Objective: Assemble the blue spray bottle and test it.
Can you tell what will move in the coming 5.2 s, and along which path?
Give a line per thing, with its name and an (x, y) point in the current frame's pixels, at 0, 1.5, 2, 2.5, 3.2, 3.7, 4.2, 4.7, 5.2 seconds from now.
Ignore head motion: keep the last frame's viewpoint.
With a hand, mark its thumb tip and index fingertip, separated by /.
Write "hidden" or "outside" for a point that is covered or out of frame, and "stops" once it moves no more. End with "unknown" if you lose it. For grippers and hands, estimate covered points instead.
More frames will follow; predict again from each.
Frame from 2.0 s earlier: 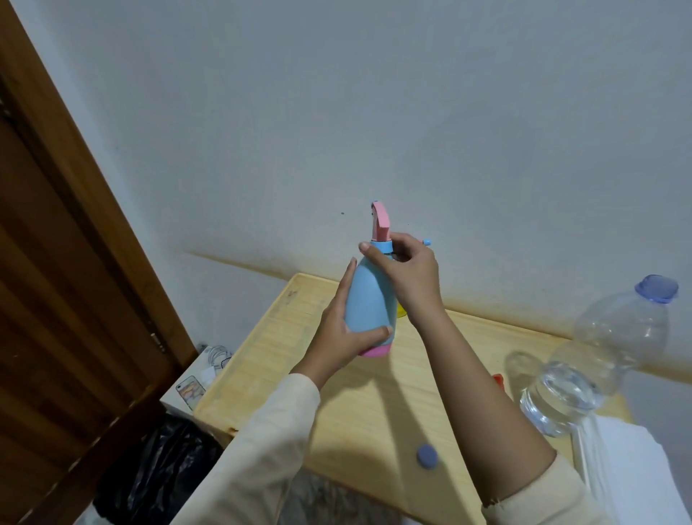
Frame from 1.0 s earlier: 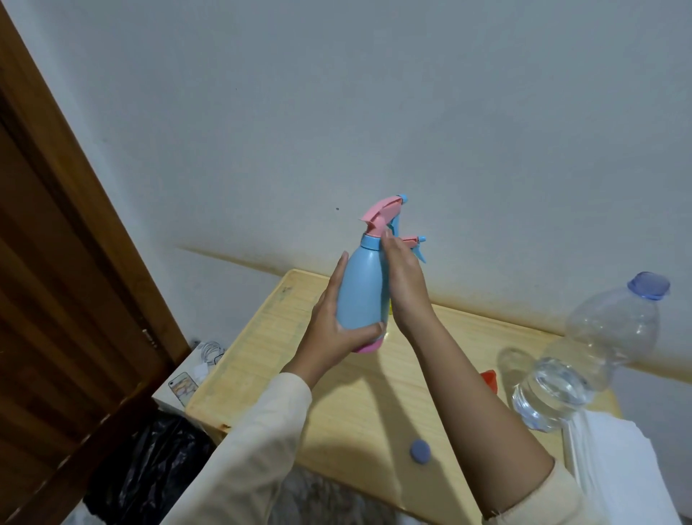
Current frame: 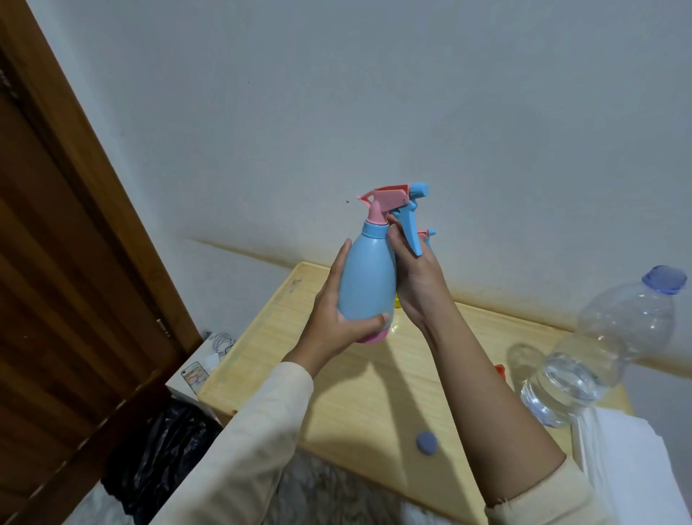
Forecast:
blue spray bottle: (368, 281) (386, 288) (387, 306) (375, 320) (330, 339) (339, 355) (341, 398) (336, 420) (327, 423)
pink and blue trigger spray head: (389, 200) (394, 210) (404, 227) (389, 250) (356, 272) (364, 285) (354, 322) (339, 337) (329, 339)
left hand: (391, 317)/(354, 239) (417, 322)/(359, 255) (405, 340)/(378, 269) (397, 344)/(362, 293) (340, 363)/(333, 310) (326, 371)/(330, 346) (288, 388)/(278, 385) (280, 395)/(275, 385) (284, 397)/(275, 385)
right hand: (380, 228)/(375, 218) (382, 233)/(398, 225) (392, 254)/(389, 247) (371, 266)/(378, 268) (337, 276)/(335, 269) (347, 292)/(346, 289) (343, 326)/(341, 330) (333, 347)/(331, 352) (327, 353)/(326, 352)

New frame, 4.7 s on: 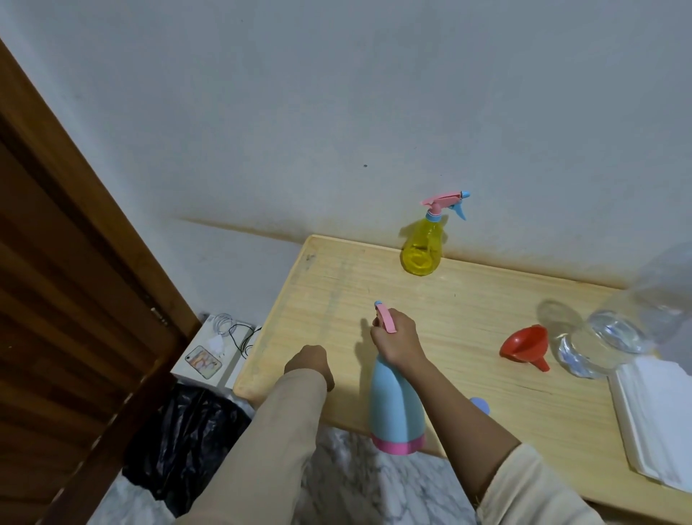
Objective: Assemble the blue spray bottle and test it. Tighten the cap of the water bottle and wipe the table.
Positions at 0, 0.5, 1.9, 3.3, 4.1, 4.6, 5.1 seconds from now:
blue spray bottle: (397, 403) (390, 407) (370, 399) (486, 260) stops
pink and blue trigger spray head: (385, 317) (377, 320) (363, 318) (519, 217) (509, 218) stops
clear plastic water bottle: (636, 315) (636, 315) (636, 315) (636, 315) (636, 315) (636, 315) (666, 304)
left hand: (325, 381)/(321, 373) (329, 383)/(315, 371) (315, 382)/(303, 376) (500, 272)/(495, 242) (498, 256)/(485, 241) (596, 250)/(586, 223) outside/(688, 234)
right hand: (379, 328)/(380, 334) (374, 336)/(377, 336) (351, 323)/(354, 333) (504, 224)/(530, 213) (505, 230)/(528, 217) (533, 335)/(552, 320) (462, 413)/(462, 405)

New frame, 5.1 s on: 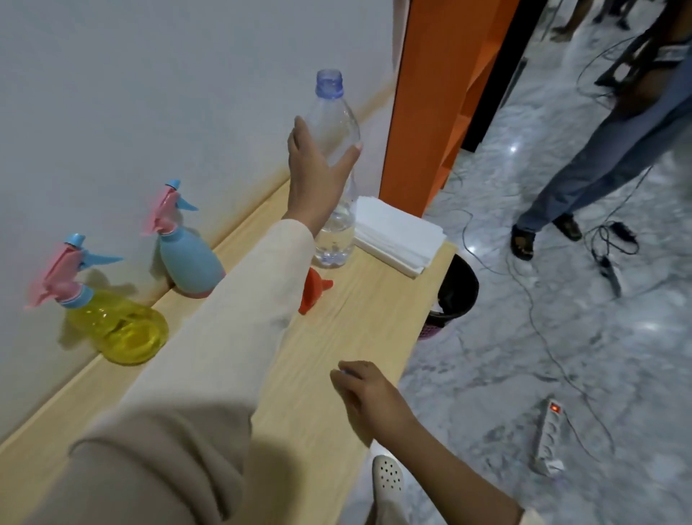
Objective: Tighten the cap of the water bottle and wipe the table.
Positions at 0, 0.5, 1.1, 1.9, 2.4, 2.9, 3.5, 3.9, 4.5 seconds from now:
clear plastic water bottle: (333, 173) (330, 187) (328, 194) (329, 192) (328, 191) (328, 187) (329, 185) (333, 180) (339, 173)
blue bottle cap: (348, 373) (382, 164) (325, 86) (331, 76) (330, 79) (326, 78) (323, 81) (329, 78) (330, 76)
left hand: (356, 139)/(297, 113) (351, 143)/(301, 115) (350, 143)/(296, 114) (351, 146)/(300, 117) (349, 148)/(296, 117) (346, 148)/(294, 120) (346, 146)/(293, 118) (352, 142)/(293, 119) (334, 221)/(278, 189)
right hand: (344, 394)/(336, 388) (377, 163)/(377, 139) (338, 81)/(320, 78) (318, 86)/(314, 67) (327, 92)/(317, 70) (320, 83)/(313, 62) (321, 87)/(309, 66) (316, 81)/(321, 62) (321, 99)/(323, 63)

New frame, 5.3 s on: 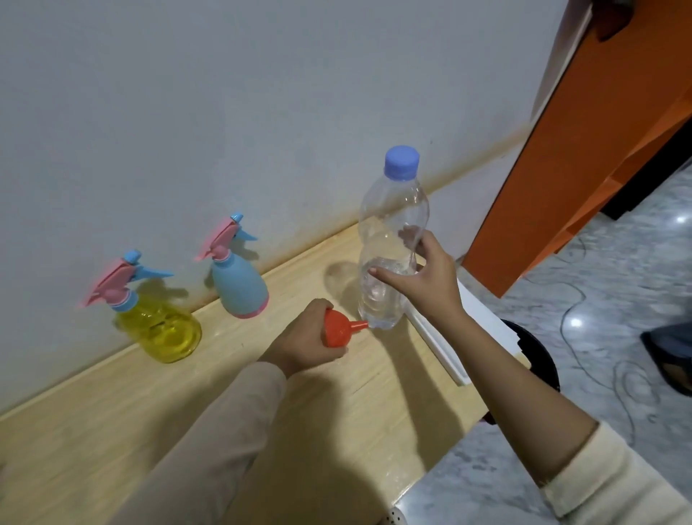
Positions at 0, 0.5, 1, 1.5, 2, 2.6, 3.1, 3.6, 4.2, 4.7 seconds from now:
clear plastic water bottle: (391, 244) (359, 171) (342, 167) stops
blue bottle cap: (401, 162) (352, 76) (342, 89) stops
red plastic funnel: (338, 328) (326, 263) (320, 259) (315, 261) (311, 267) stops
left hand: (346, 347)/(333, 308) (341, 285)/(312, 260) (331, 268)/(303, 256) (329, 266)/(295, 249) (443, 291)/(440, 277) (454, 323)/(455, 289) (439, 329)/(447, 310) (436, 323)/(442, 319) (441, 310)/(444, 304) (445, 303)/(450, 297)
right hand: (369, 269)/(399, 238) (347, 194)/(366, 161) (336, 190)/(349, 164) (338, 199)/(347, 161) (471, 288)/(470, 281) (492, 315)/(494, 322) (493, 322)/(493, 312) (446, 344)/(451, 326) (466, 327)/(464, 319) (483, 322)/(482, 311)

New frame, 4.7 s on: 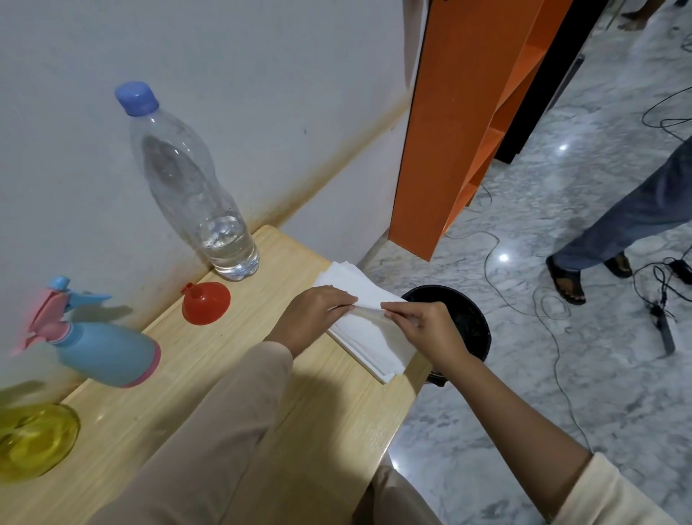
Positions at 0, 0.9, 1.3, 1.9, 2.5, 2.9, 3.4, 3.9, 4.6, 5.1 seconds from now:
white paper tissue: (369, 312) (233, 355) (252, 404) (223, 415) outside outside outside outside outside outside
left hand: (349, 305)/(353, 296) (221, 379)/(226, 370) (251, 451)/(250, 432) outside outside outside outside outside outside outside
right hand: (388, 315)/(385, 304) (270, 353)/(261, 346) (283, 409)/(281, 396) (184, 442)/(228, 363) outside/(115, 454) outside outside/(77, 475) outside/(51, 509) outside outside

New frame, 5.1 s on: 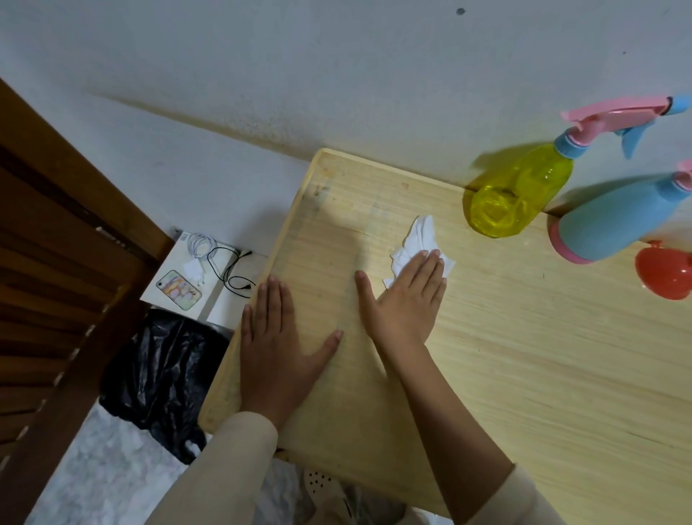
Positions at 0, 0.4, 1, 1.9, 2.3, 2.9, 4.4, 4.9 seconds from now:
white paper tissue: (419, 255) (389, 220) (386, 226) (371, 220) (361, 210) (329, 228) (456, 442) (493, 462)
left hand: (338, 328)/(277, 280) (338, 328)/(280, 282) (335, 327)/(279, 285) (336, 327)/(278, 285) (336, 325)/(278, 285) (336, 330)/(278, 286) (410, 483)/(339, 393) (402, 472)/(344, 402)
right hand: (363, 270)/(429, 250) (332, 243)/(387, 215) (351, 245)/(413, 219) (334, 253)/(369, 219) (324, 240)/(359, 207) (317, 274)/(328, 234) (452, 515)/(454, 449) (506, 510)/(499, 458)

